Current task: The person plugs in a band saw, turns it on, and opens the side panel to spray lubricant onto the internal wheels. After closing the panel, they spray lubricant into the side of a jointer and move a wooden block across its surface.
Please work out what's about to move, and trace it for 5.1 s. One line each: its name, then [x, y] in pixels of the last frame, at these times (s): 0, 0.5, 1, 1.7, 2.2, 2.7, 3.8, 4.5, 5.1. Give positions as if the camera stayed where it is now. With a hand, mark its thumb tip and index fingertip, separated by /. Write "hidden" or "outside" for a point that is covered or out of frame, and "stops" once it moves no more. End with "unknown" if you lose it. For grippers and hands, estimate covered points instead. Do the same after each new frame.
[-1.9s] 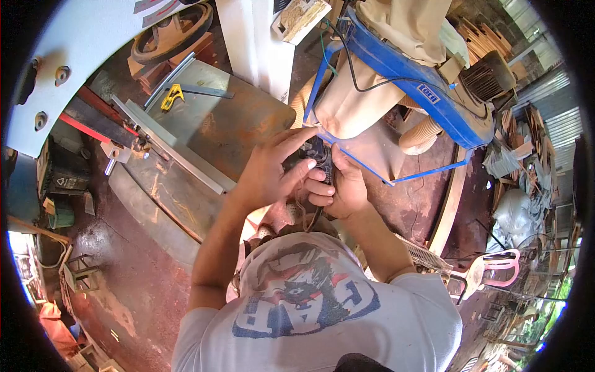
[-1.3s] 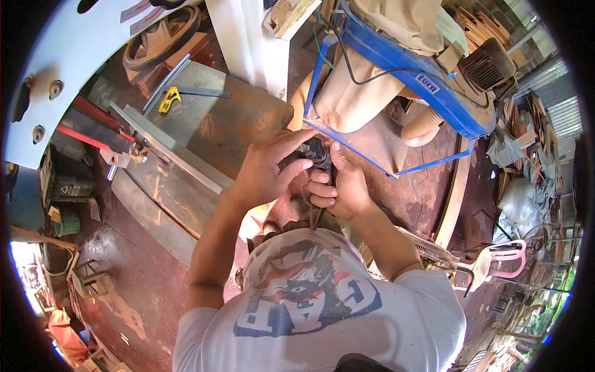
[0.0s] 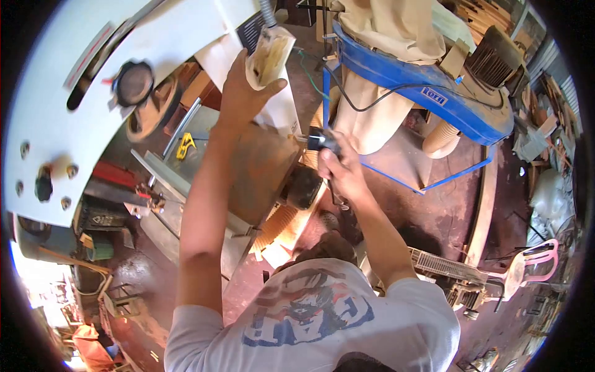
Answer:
black power plug: [321, 139] [316, 76] [326, 71] [304, 76] hidden hidden hidden hidden hidden
white electrical outlet box: [270, 57] [288, 52] [300, 53] [286, 59] [276, 51] [276, 51] hidden hidden hidden
left hand: [282, 84]/[243, 54] [300, 66]/[283, 52] [318, 68]/[296, 50] [295, 78]/[261, 60] [277, 287]/[271, 278] [220, 361]/[217, 357] [128, 273]/[123, 271] [122, 134]/[124, 127] [175, 99]/[182, 94]
right hand: [324, 150]/[320, 132] [319, 81]/[314, 72] [325, 76]/[322, 66] [304, 95]/[307, 75] [318, 233]/[318, 229] [237, 327]/[240, 322] [114, 235]/[116, 232] [117, 164]/[120, 162] [124, 146]/[129, 146]

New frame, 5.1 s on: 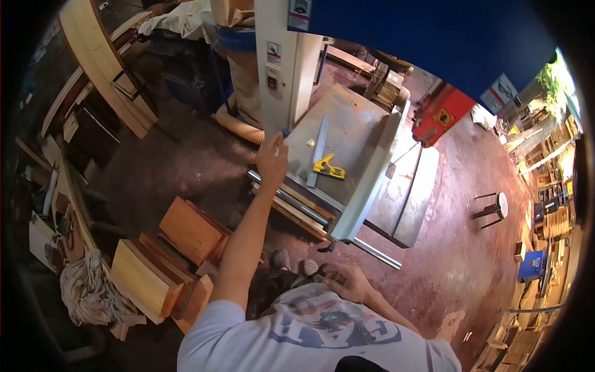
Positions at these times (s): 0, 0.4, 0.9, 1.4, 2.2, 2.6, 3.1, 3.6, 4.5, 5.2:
thick pale wooden block: [144, 280] [144, 280] [144, 280] [144, 280] [144, 280] [143, 277] [144, 275] [147, 280] [363, 332] [427, 254]
left hand: [287, 144]/[281, 136] [283, 89]/[275, 83] [283, 88]/[277, 82] [284, 157]/[277, 150] [279, 264]/[258, 258] [150, 317]/[147, 321] [149, 309]/[144, 306] [161, 330]/[172, 315] [338, 357]/[360, 341] [337, 206]/[320, 180]
right hand: [329, 283]/[326, 274] [342, 281]/[342, 274] [348, 278]/[348, 270] [354, 293]/[358, 290] [372, 297]/[373, 295] [294, 294]/[293, 287] [158, 293]/[163, 280] [161, 354]/[149, 349] [376, 342]/[384, 308] [413, 288]/[430, 283]

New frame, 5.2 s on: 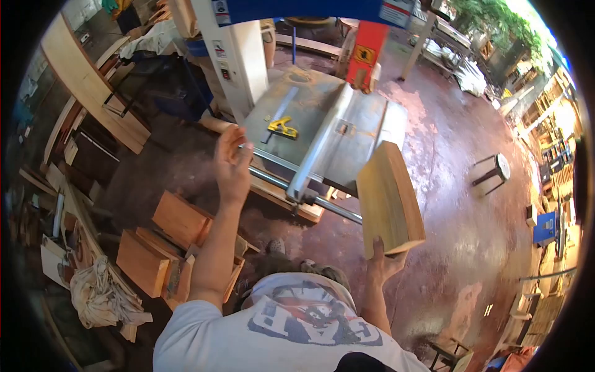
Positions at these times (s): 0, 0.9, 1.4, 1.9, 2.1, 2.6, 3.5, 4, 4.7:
thick pale wooden block: [390, 199] [356, 189] [383, 170] [384, 148] stops
blue band saw panel door: outside outside outside outside outside outside outside [108, 10] [115, 11]
left hand: [252, 144]/[237, 126] [234, 78]/[217, 69] [225, 73]/[208, 64] outside outside outside unknown
right hand: [379, 240]/[402, 234] [322, 227]/[336, 221] [356, 200]/[371, 201] [452, 129]/[461, 114] outside unknown

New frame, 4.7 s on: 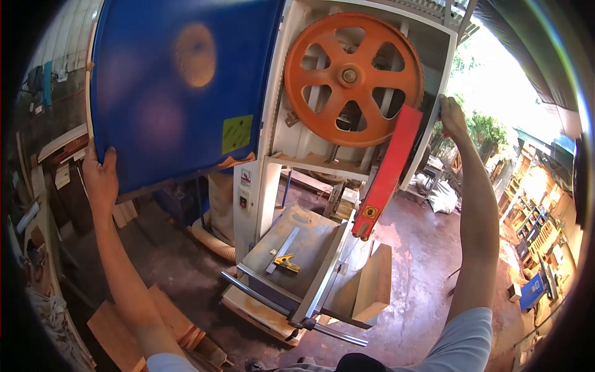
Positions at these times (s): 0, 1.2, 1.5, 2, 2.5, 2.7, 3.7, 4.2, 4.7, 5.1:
blue band saw panel door: [181, 93] [170, 125] [171, 118] [174, 113] [174, 109] [173, 110] hidden hidden [234, 95] [275, 91]
left hand: [108, 147]/[102, 130] [105, 138]/[99, 130] stops
right hand: [442, 95]/[440, 106] [440, 96]/[440, 98] [437, 107]/[443, 98] [442, 97]/[442, 97] [440, 95]/[444, 91] [441, 95]/[444, 92] unknown

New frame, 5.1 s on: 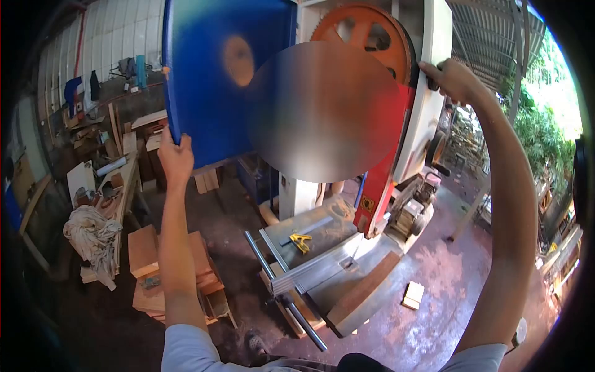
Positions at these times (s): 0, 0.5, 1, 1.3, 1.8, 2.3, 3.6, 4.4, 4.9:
blue band saw panel door: [223, 84] [221, 82] [215, 100] [215, 122] [215, 108] [207, 97] [202, 118] stops
left hand: [182, 133]/[176, 123] [177, 132]/[172, 120] [176, 131]/[173, 124] [174, 129]/[171, 123] [175, 129]/[173, 122] [172, 130]/[167, 124] [204, 330]/[201, 323] [183, 348]/[184, 343] [201, 351]/[201, 345]
right hand: [420, 63]/[440, 86] [421, 59]/[446, 90] [420, 64]/[439, 85] [418, 71]/[438, 84] [419, 87]/[434, 79] [448, 102]/[455, 84] [324, 214]/[328, 215] outside outside

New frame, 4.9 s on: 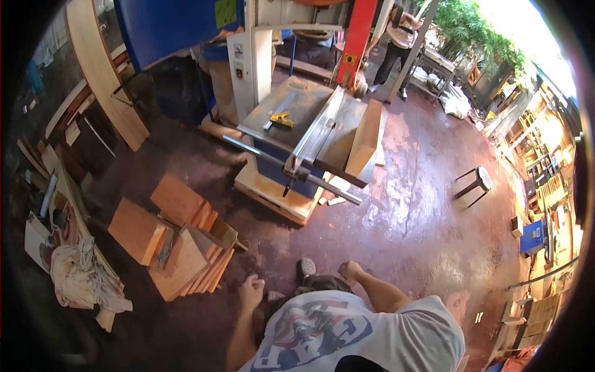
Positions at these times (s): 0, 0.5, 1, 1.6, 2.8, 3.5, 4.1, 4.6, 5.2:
left hand: [262, 281]/[256, 275] [266, 298]/[258, 292] [267, 297]/[261, 294] [265, 305]/[259, 305] [271, 294]/[267, 298] [266, 294]/[262, 297] [277, 276]/[277, 272] [304, 313]/[300, 308] [399, 305]/[396, 299]
right hand: [338, 273]/[340, 272] [345, 272]/[348, 267] [349, 271]/[351, 267] [345, 274]/[346, 271] [354, 248]/[354, 247] [347, 244]/[347, 243] [359, 331]/[356, 331] [375, 350]/[372, 349] [390, 345]/[387, 343]

